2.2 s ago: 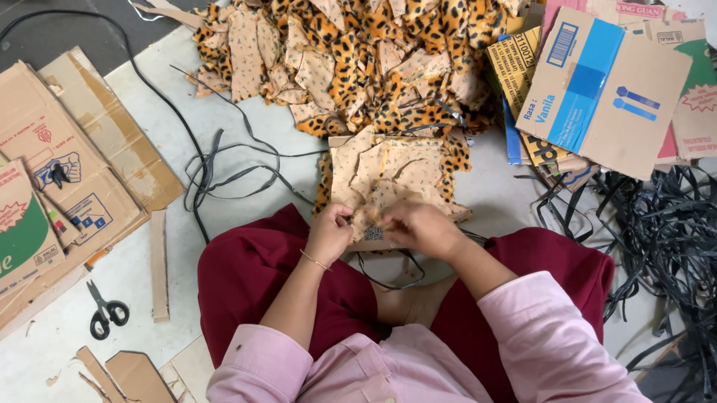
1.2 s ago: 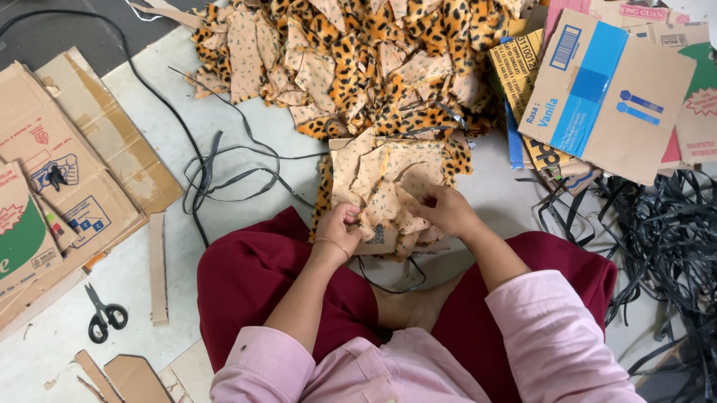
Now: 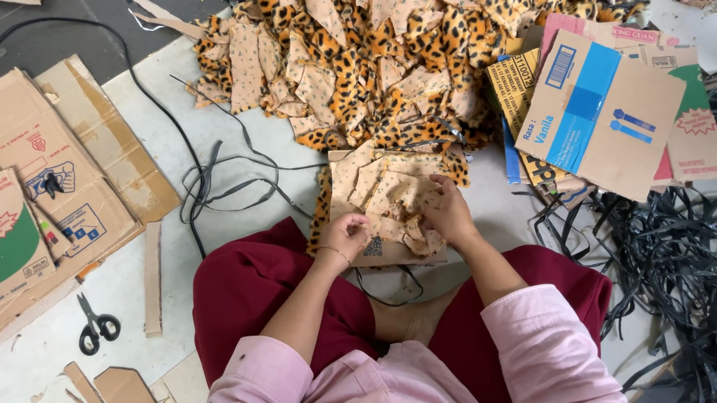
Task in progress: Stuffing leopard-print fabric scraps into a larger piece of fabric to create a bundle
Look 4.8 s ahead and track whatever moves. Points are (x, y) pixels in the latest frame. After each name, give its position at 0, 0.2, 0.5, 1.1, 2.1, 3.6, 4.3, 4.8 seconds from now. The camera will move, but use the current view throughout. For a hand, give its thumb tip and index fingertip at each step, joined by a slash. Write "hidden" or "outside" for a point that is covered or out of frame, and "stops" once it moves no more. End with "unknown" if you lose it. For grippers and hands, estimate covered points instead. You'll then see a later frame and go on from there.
crumpled beige-backed fabric scrap: (398, 201) (398, 200) (399, 194) (397, 179) (397, 179) hidden hidden hidden
wide beige-backed fabric scrap: (421, 84) (421, 84) (421, 84) (416, 71) (410, 80) (386, 239) stops
left hand: (369, 232)/(370, 220) (371, 230)/(370, 223) (373, 209)/(376, 201) (369, 146)/(370, 132) (384, 164)/(374, 130) (341, 240)/(332, 215) (383, 251)/(388, 227) (381, 235)/(382, 211)
right hand: (421, 212)/(431, 180) (423, 211)/(429, 190) (421, 197)/(420, 190) (406, 80)/(413, 58) (419, 69)/(427, 61) (435, 223)/(433, 206) (410, 230)/(407, 216) (402, 221)/(397, 196)

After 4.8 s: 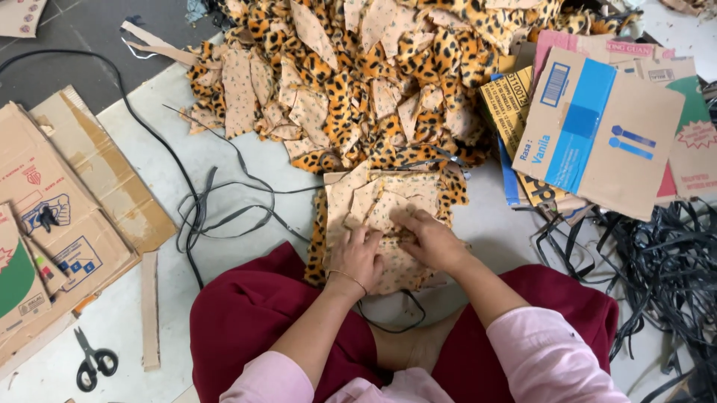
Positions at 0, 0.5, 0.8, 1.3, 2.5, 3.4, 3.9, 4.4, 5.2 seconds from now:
small leopard-print scrap: hidden hidden (342, 123) (333, 101) (346, 179) hidden hidden hidden hidden
small beige-backed fabric scrap: hidden hidden hidden hidden (342, 135) (336, 104) (361, 182) (366, 200) hidden
left hand: (379, 259)/(380, 235) (369, 181)/(363, 157) (350, 173)/(339, 149) (338, 165)/(318, 135) (335, 184)/(331, 174) (335, 157)/(325, 142) (359, 180)/(365, 169) (363, 183)/(360, 169) (373, 186)/(377, 169)
right hand: (400, 246)/(394, 220) (378, 194)/(377, 183) (350, 140)/(341, 128) (356, 112)/(351, 113) (342, 212)/(338, 203) (335, 131)/(332, 120) (360, 186)/(359, 185) (367, 205)/(382, 176) (370, 123)/(373, 103)

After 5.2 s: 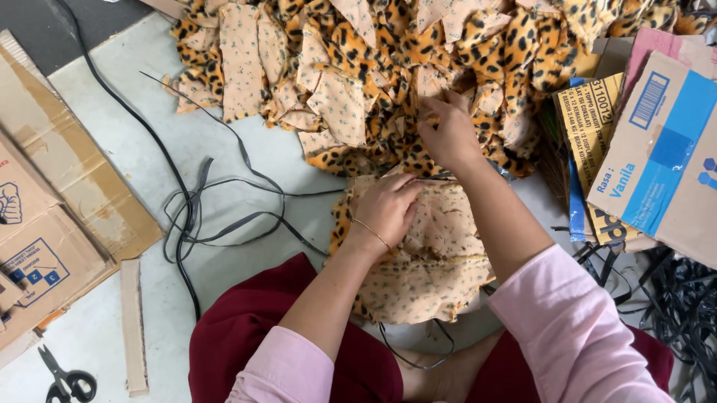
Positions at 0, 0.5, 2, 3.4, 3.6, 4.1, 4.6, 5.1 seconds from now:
long beige-backed fabric scrap: (431, 85) (440, 109) (424, 243) (430, 221) (428, 221) (426, 220) hidden hidden
left hand: (417, 206)/(426, 187) (431, 193)/(397, 137) (429, 269)/(406, 235) (465, 298)/(449, 237) (460, 305)/(435, 239) (439, 307)/(435, 244) (456, 275)/(436, 230) (408, 211)/(388, 177)
right hand: (419, 126)/(423, 100) (453, 126)/(454, 112) (430, 254)/(446, 230) (455, 271)/(442, 230) (452, 278)/(441, 218) (453, 240)/(448, 209) (442, 220)/(437, 195) (354, 147)/(346, 119)

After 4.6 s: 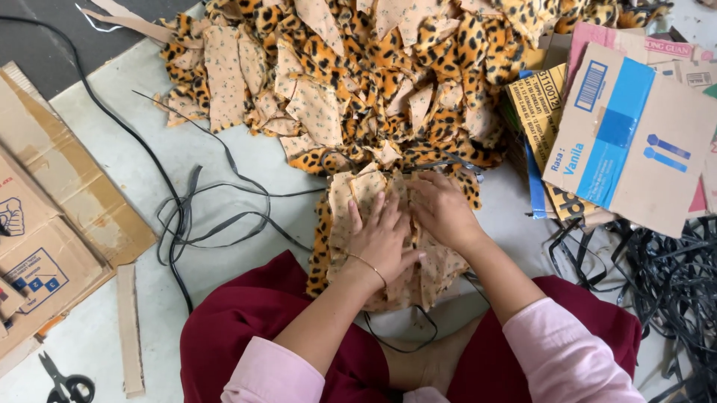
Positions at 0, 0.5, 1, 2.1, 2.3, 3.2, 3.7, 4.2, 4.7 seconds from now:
broad folded beige-backed scrap: (316, 110) (309, 106) (392, 198) (428, 205) (451, 204) (437, 214) (410, 205) (411, 200) (411, 194)
left hand: (426, 255)/(406, 216) (379, 199)/(358, 170) (378, 204)/(351, 150) (387, 215)/(400, 211) (419, 231)/(424, 231) (427, 244)/(415, 201) (377, 202)/(364, 181) (375, 197)/(382, 181) (415, 223)/(418, 192)
right hand: (411, 206)/(406, 183) (326, 144)/(318, 119) (418, 212)/(405, 187) (473, 200)/(470, 199) (484, 190)/(483, 183) (471, 174)/(440, 182) (463, 209)/(476, 191) (461, 206)/(450, 188) (427, 212)/(421, 191)

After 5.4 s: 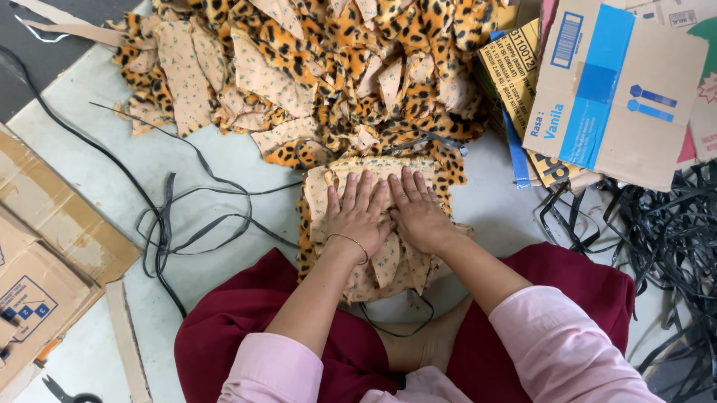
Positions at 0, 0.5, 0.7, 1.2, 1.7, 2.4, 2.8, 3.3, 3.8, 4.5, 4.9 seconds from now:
narrow leopard-print strip: (389, 84) (389, 84) (389, 84) (385, 77) (364, 178) (390, 199) (387, 174) (369, 163) (366, 164) (365, 174) (365, 174)
large leopard-print fabric piece: hidden hidden hidden hidden hidden hidden hidden hidden hidden (441, 87) (378, 142)
left hand: (393, 220)/(384, 184) (390, 221)/(381, 184) (390, 221)/(380, 184) (393, 206)/(385, 187) (342, 152)/(347, 154) (377, 202)/(373, 187) (361, 206)/(349, 200) (326, 170)/(324, 161) (354, 190)/(353, 173) (396, 204)/(391, 176) (374, 186)/(329, 132)
right hand: (392, 211)/(393, 177) (390, 212)/(392, 178) (390, 212)/(391, 178) (381, 119)/(378, 87) (386, 226)/(378, 234) (428, 185)/(419, 179) (432, 157)/(435, 158) (418, 162)/(420, 156) (395, 182)/(382, 170) (418, 131)/(431, 97) (373, 195)/(361, 194)

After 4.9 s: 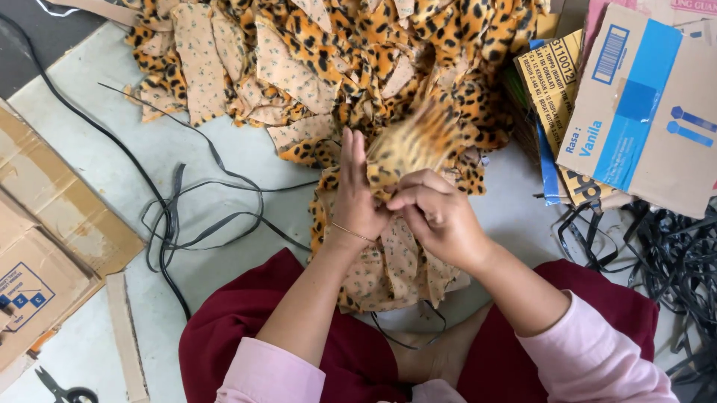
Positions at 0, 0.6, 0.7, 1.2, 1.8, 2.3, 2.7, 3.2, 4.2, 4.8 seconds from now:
large leopard-print fabric piece: (412, 148) (410, 207) (405, 212) (398, 256) (405, 262) (407, 231) (425, 260) (438, 273) (413, 277) (405, 276)
left hand: (397, 192)/(359, 133) (384, 171)/(385, 154) (394, 194)/(389, 168) (386, 243)/(381, 205) (367, 239)/(368, 235) (371, 243)/(352, 207) (419, 269)/(417, 254) (394, 269)/(411, 238) (365, 252)/(361, 243) (413, 283)/(398, 252)
right hand: (402, 203)/(389, 202) (474, 163)/(486, 125) (466, 176)/(471, 146) (457, 234)/(442, 218) (460, 245)/(444, 215) (470, 228)/(459, 203) (457, 245)/(470, 179) (472, 255)/(456, 228) (438, 241)/(430, 228) (414, 262)/(403, 236)

